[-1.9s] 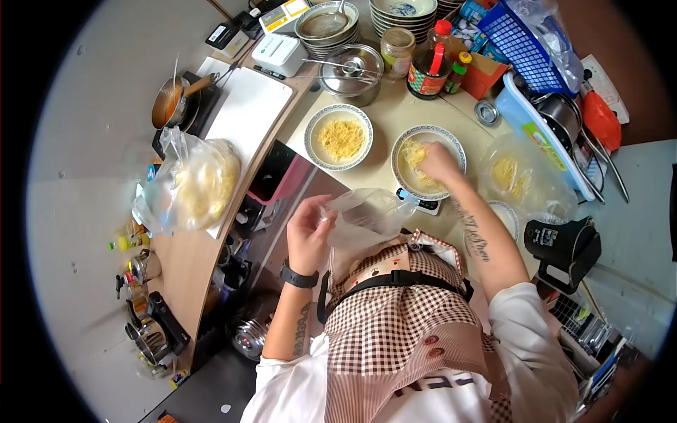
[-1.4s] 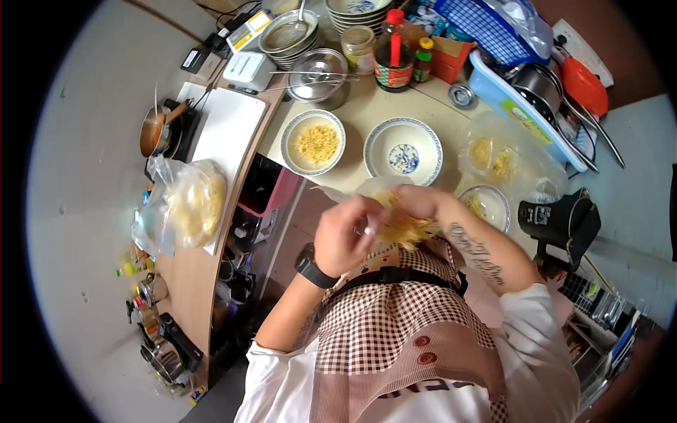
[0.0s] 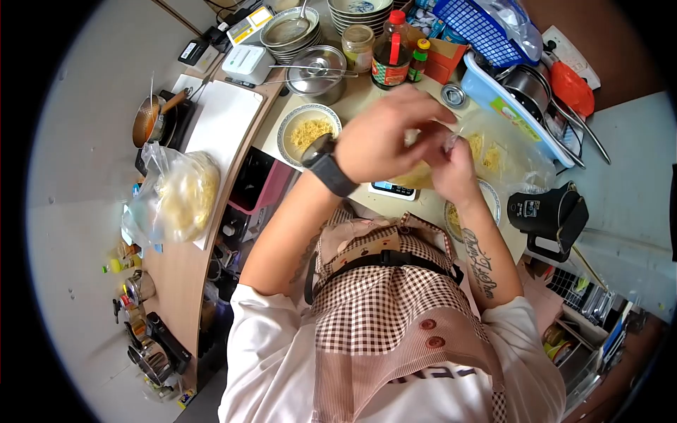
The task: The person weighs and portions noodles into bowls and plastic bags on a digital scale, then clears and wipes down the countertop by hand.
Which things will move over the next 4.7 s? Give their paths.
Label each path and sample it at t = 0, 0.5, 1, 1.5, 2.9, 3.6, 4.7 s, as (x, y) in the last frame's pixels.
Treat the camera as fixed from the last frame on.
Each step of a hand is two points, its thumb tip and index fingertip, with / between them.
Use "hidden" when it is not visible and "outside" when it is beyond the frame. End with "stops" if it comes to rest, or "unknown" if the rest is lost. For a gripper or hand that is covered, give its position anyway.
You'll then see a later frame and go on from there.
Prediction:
small clear plastic bag: (421, 164) (418, 162) (427, 169) (409, 149) hidden hidden hidden
portion of yellow noodles: (416, 174) (425, 177) (425, 180) (415, 154) hidden hidden hidden
portion of yellow noodles: hidden hidden hidden hidden hidden (484, 152) (506, 149)
left hand: (433, 132)/(445, 113) (428, 163)/(416, 121) (434, 122)/(442, 152) (366, 81)/(371, 88) (171, 221)/(166, 212) (359, 181)/(369, 173) (515, 154)/(510, 144)
right hand: (421, 140)/(410, 130) (426, 128)/(418, 143) (451, 141)/(460, 130) (417, 197)/(440, 207) (375, 213)/(384, 212) (502, 156)/(500, 150) (517, 151)/(518, 140)

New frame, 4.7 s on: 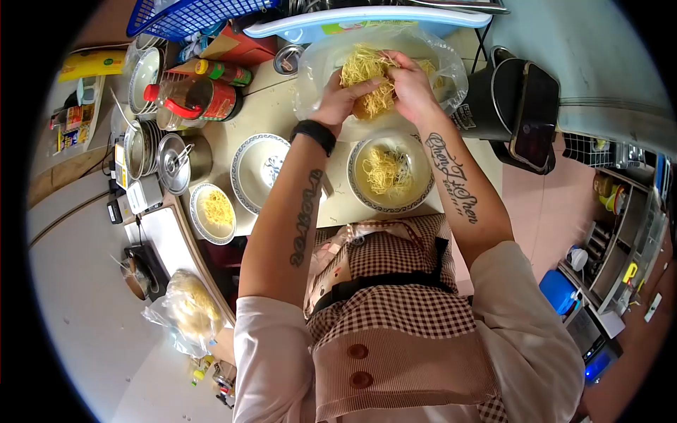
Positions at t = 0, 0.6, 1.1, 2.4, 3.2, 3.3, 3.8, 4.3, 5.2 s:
portion of yellow noodles: (366, 79) (367, 85) (360, 82) (384, 84) outside outside (95, 167) (262, 176) (266, 176)
large clear plastic noodle bag: (381, 76) (359, 88) (366, 86) (364, 91) (350, 101) stops
left hand: (375, 80)/(368, 67) (301, 75)/(303, 67) (347, 80)/(335, 66) (348, 117)/(334, 109) (351, 116)/(350, 107) (362, 149)/(360, 129) (294, 269)/(289, 250) (264, 287)/(261, 274) (266, 280)/(264, 268)
right hand: (385, 65)/(377, 51) (398, 73)/(407, 66) (377, 92)/(371, 71) (396, 73)/(396, 54) unknown

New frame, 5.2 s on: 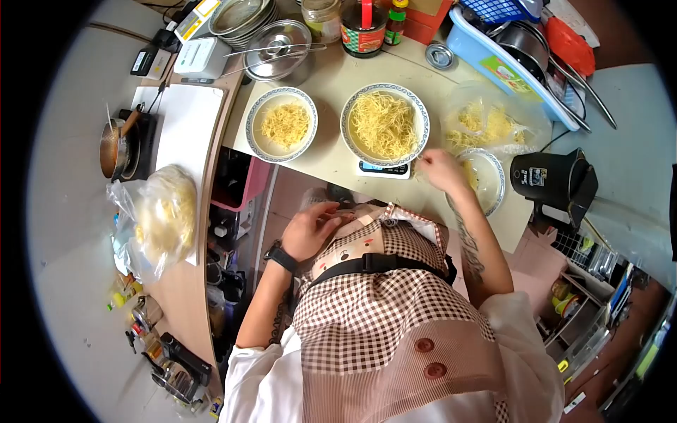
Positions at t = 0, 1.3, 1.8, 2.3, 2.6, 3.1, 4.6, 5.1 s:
small clear plastic bag: hidden hidden hidden hidden hidden hidden (423, 10) (327, 134)
left hand: (337, 220)/(335, 206) (391, 200)/(393, 189) (408, 199)/(408, 189) (427, 204)/(427, 195) (405, 209)/(401, 201) (363, 227)/(359, 218) (348, 36)/(343, 46) (285, 178)/(286, 178)
right hand: (419, 162)/(427, 164) (641, 307)/(638, 303) (505, 191)/(505, 185) (510, 152)/(508, 149) (524, 126)/(521, 120) outside (588, 15)/(578, 12) outside

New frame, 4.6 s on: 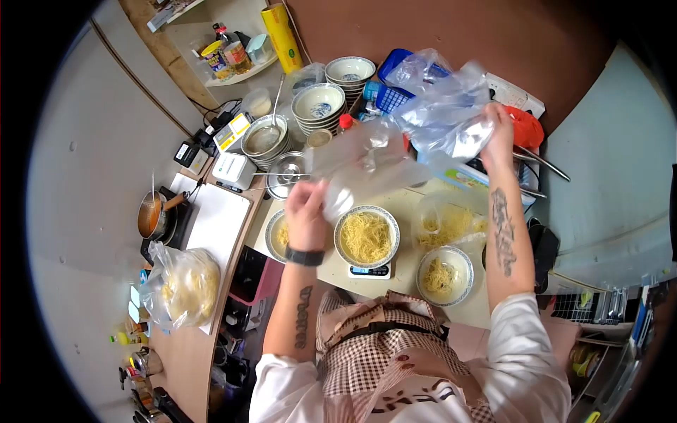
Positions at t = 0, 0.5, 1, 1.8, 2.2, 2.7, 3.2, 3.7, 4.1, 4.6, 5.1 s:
portion of yellow noodles: (366, 237) (366, 237) (366, 237) (366, 237) (356, 233) (366, 225) (377, 266) (366, 223) (362, 234) (358, 236) (359, 240)
small clear plastic bag: (360, 164) (317, 239) (329, 270) (307, 298) (320, 298) (328, 286) (345, 251) (366, 227) (361, 236) (359, 234) (354, 238)
bunch of clear plastic bags: (450, 111) (420, 75) (445, 99) stops
left hand: (322, 185)/(320, 191) (291, 263)/(292, 263) (317, 267)/(309, 274) (281, 293)/(274, 283) (297, 296)/(289, 288) (306, 270)/(296, 262) (355, 238)/(359, 231) (357, 234)/(353, 239) (343, 242)/(343, 228) (340, 244)/(340, 230) (345, 252)/(347, 238)
right hand: (487, 105)/(480, 108) (435, 90)/(438, 93) (342, 258)/(343, 261) (343, 294)/(340, 288) (358, 251)/(353, 222) (362, 228)/(354, 215) (366, 244)/(359, 247) (372, 230)/(377, 218) (389, 225)/(394, 221) (379, 228)/(386, 227) (367, 225)/(368, 225)

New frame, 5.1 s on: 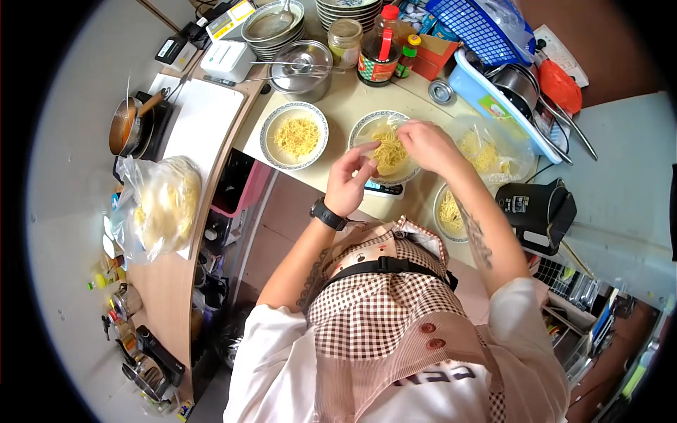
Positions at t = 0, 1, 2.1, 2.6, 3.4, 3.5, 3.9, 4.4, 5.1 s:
portion of yellow noodles: (388, 151) (398, 149) (410, 161) (432, 171) (425, 190) (426, 184) (438, 208) (342, 261) (106, 203)
small clear plastic bag: (386, 148) (407, 150) (415, 155) (430, 167) (427, 188) (433, 180) (435, 199) (353, 253) (106, 202)
left hand: (375, 164)/(379, 146) (378, 168)/(379, 172) (425, 161)/(417, 151) (428, 157)/(422, 151) (432, 198)/(442, 159) (424, 185)/(430, 163) (444, 145)/(449, 150) (358, 200)/(362, 175) (111, 220)/(105, 212)
right hand: (404, 134)/(403, 135) (453, 148)/(454, 142) (428, 151)/(425, 131) (462, 139)/(449, 141) (442, 185)/(433, 181) (455, 175)/(449, 166) (456, 167)/(462, 162) (365, 293)/(371, 288) (355, 215)/(362, 214)

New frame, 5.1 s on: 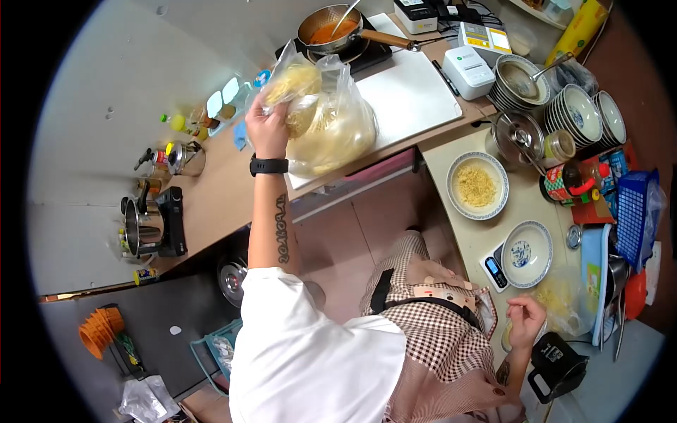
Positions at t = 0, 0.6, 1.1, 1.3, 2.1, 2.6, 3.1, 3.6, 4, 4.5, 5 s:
portion of yellow noodles: (294, 82) (304, 95) hidden hidden hidden hidden hidden hidden hidden hidden hidden
small clear plastic bag: (292, 80) (302, 93) hidden hidden hidden hidden hidden hidden hidden hidden hidden
large clear plastic noodle bag: (561, 296) (561, 296) (561, 296) (561, 296) (571, 312) (587, 316) (594, 318) (593, 301) (608, 314) (608, 314) (575, 299)
portion of yellow noodles: (553, 297) (553, 297) (553, 297) (553, 297) (561, 296) (554, 288) (571, 295) (601, 311) (581, 277) (526, 256) (526, 256)
left hand: (282, 102)/(281, 88) (288, 99)/(291, 90) (304, 116)/(306, 99) (337, 106)/(323, 87) (585, 301)/(585, 297) (586, 309)/(587, 306) (581, 303)/(581, 299) (579, 274)/(584, 263) (500, 262)/(504, 252) (451, 272)/(452, 265) (455, 279)/(456, 272)
right hand: (512, 305)/(510, 304) (504, 296)/(506, 294) (517, 310)/(517, 307) (577, 314)/(578, 312) (573, 310)/(576, 299) (553, 295)/(561, 286) (576, 307)/(585, 295) (602, 324)/(617, 304) (590, 290)/(597, 269) (552, 293)/(550, 294) (561, 321)/(560, 319)

